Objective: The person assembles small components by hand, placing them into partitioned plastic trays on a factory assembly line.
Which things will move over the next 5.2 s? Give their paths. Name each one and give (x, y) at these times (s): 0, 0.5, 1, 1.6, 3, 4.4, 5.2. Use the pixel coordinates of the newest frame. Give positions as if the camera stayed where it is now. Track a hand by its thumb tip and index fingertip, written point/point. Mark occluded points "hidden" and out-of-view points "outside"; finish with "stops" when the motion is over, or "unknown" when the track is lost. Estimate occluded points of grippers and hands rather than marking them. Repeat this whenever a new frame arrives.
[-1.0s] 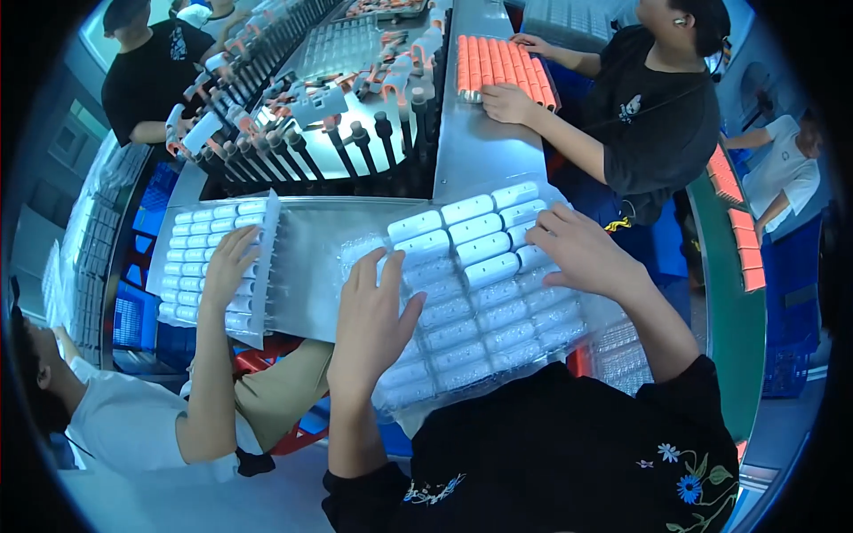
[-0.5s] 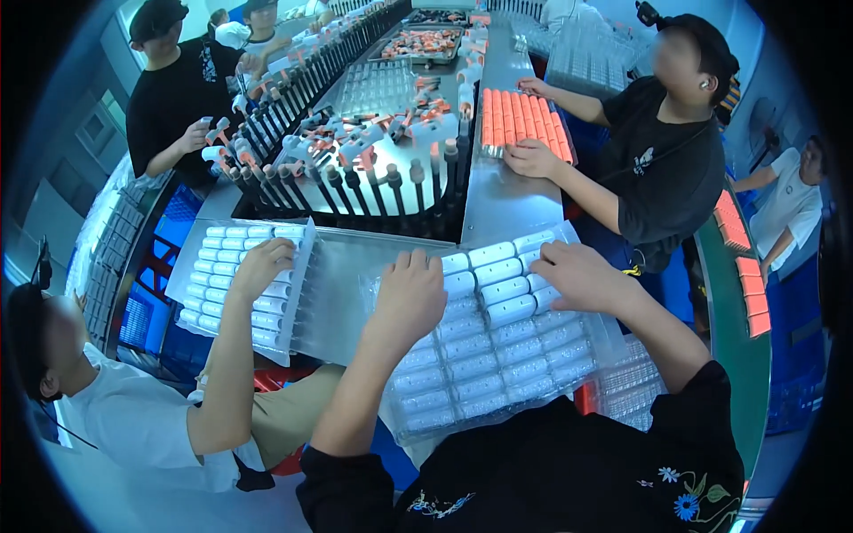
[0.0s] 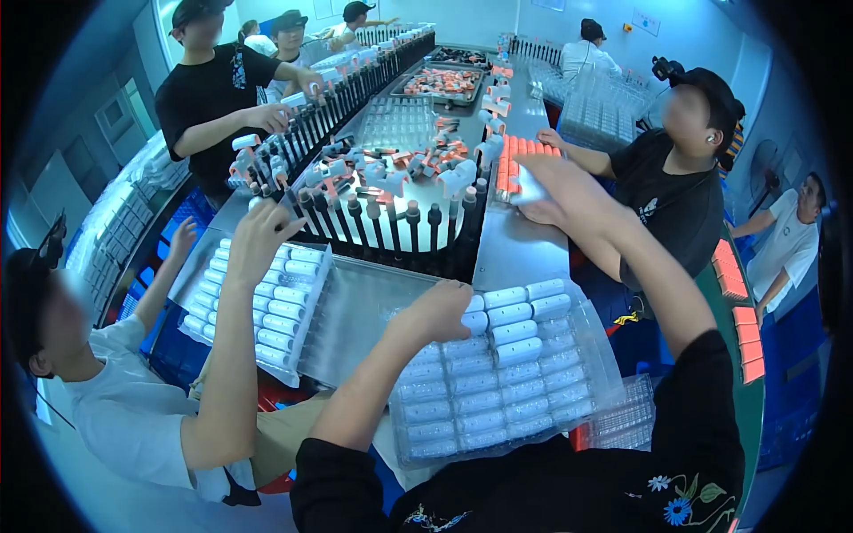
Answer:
pair of white plastic shells: (503, 252) (447, 174) (501, 130) hidden hidden hidden hidden
pair of white plastic shells: (472, 314) (473, 316) (478, 305) (497, 156) hidden hidden hidden
left hand: (467, 332)/(467, 303) (471, 339)/(472, 300) (479, 326)/(475, 288) (489, 170)/(489, 123) (436, 175)/(414, 177) (485, 165)/(455, 152) (492, 155)/(479, 154)
right hand: (542, 209)/(524, 166) (443, 186)/(451, 164) (480, 149)/(488, 136) (556, 254)/(556, 242) (544, 260)/(547, 247) (539, 265)/(543, 250) (538, 265)/(543, 251)

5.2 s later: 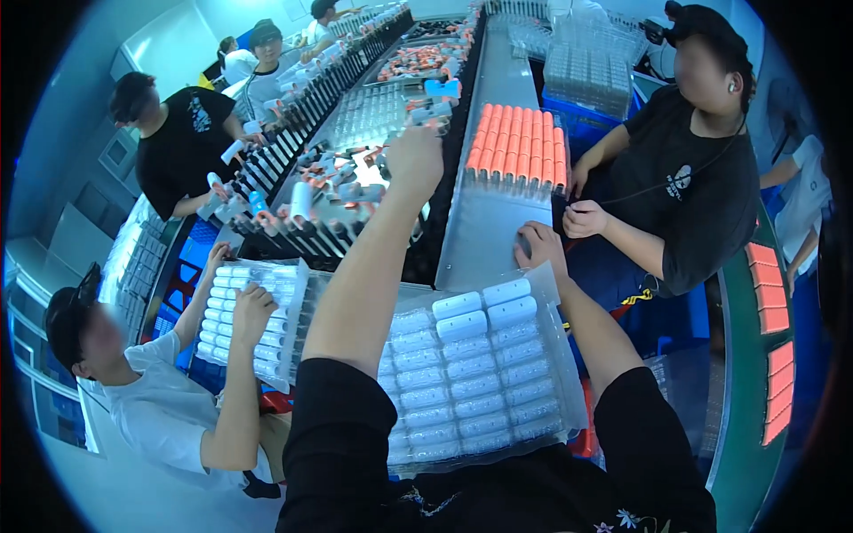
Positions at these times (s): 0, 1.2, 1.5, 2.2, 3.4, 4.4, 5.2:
pair of white plastic shells: (460, 316) (425, 117) hidden hidden hidden hidden hidden
pair of white plastic shells: (509, 302) (509, 302) (509, 302) (509, 302) (507, 299) (356, 219) hidden
clear partitioned plastic tray: (456, 374) (456, 374) (456, 374) (456, 374) (456, 374) (454, 376) (427, 387)
left hand: (430, 141)/(418, 143) (432, 132)/(411, 105) (424, 157)/(400, 151) (378, 155)/(366, 160) (356, 425)/(318, 403) (368, 435)/(364, 414) (347, 442)/(354, 437)
right hand: (516, 247)/(521, 231) (520, 246)/(524, 229) (521, 243)/(526, 228) (519, 242)/(522, 227) (527, 312)/(502, 281) (357, 239)/(364, 204) (376, 253)/(390, 227)

